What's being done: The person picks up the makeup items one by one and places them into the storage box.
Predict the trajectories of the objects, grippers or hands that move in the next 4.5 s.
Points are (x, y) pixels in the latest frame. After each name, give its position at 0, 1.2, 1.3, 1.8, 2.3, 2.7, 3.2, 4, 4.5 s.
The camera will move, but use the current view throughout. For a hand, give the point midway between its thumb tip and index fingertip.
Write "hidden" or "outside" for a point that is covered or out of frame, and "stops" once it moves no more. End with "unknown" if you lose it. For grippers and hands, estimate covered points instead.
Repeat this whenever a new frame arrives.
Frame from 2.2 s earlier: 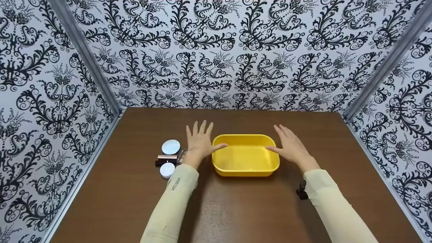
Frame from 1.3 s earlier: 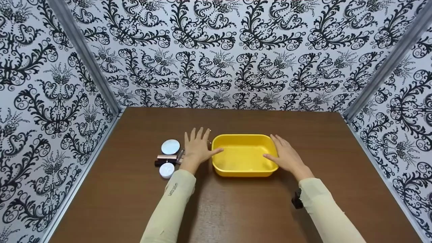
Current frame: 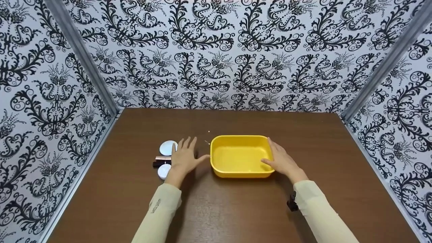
small white cream jar: (164, 171) hidden hidden hidden (167, 171) (167, 171) (168, 171) (182, 160) (194, 154)
left hand: (203, 148) (190, 161) (188, 162) (178, 168) (171, 172) (171, 172) (172, 172) (186, 161) (199, 155)

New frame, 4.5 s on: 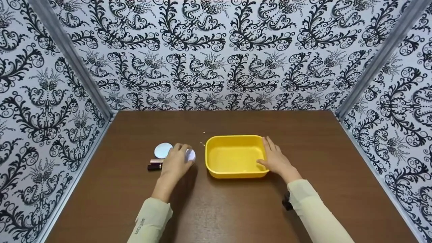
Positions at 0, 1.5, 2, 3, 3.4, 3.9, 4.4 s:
small white cream jar: (188, 156) (216, 149) (227, 148) (243, 149) (247, 150) (254, 152) (254, 152)
left hand: (193, 157) (222, 150) (232, 149) (247, 150) (250, 151) (259, 151) (260, 151)

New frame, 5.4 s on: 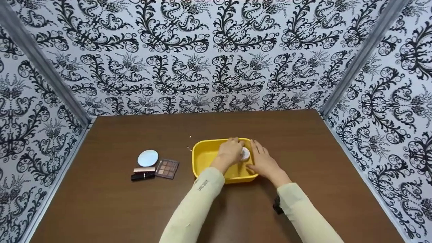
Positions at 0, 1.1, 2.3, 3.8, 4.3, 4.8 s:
round pale blue compact: (148, 158) (148, 158) (150, 156) (171, 141) (188, 140) (202, 144)
left hand: (244, 152) (174, 145) (153, 159) (173, 143) (191, 143) (204, 147)

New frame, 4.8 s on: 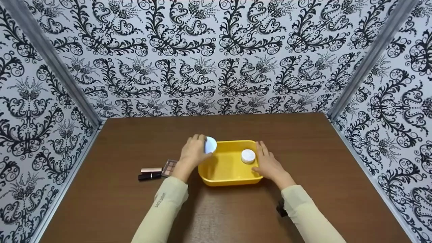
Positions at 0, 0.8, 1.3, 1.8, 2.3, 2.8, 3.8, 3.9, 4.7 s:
round pale blue compact: (208, 145) (226, 158) (227, 162) (231, 161) stops
left hand: (210, 148) (229, 159) (230, 161) (231, 158) (235, 169) (236, 160) (187, 154) (183, 156) (173, 171)

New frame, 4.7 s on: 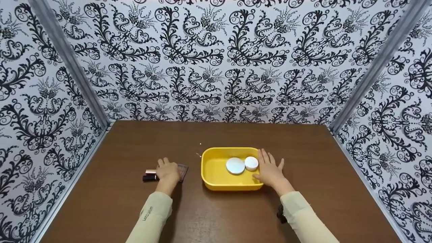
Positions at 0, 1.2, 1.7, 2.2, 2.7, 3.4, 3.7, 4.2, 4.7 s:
square eyeshadow palette: (178, 171) (183, 168) (184, 168) (182, 159) (191, 155) (201, 157) (207, 159) (212, 162) (214, 164)
left hand: (176, 173) (180, 168) (180, 165) (181, 156) (187, 152) (198, 152) (205, 153) (212, 155) (215, 157)

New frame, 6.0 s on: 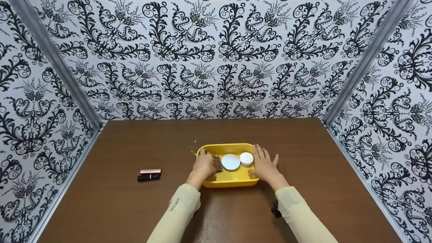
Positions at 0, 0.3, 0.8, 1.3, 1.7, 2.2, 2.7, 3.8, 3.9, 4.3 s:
left hand: (213, 166) (212, 164) (213, 165) (217, 166) (213, 157) (190, 154) (160, 165) (144, 174) (142, 175) (141, 183)

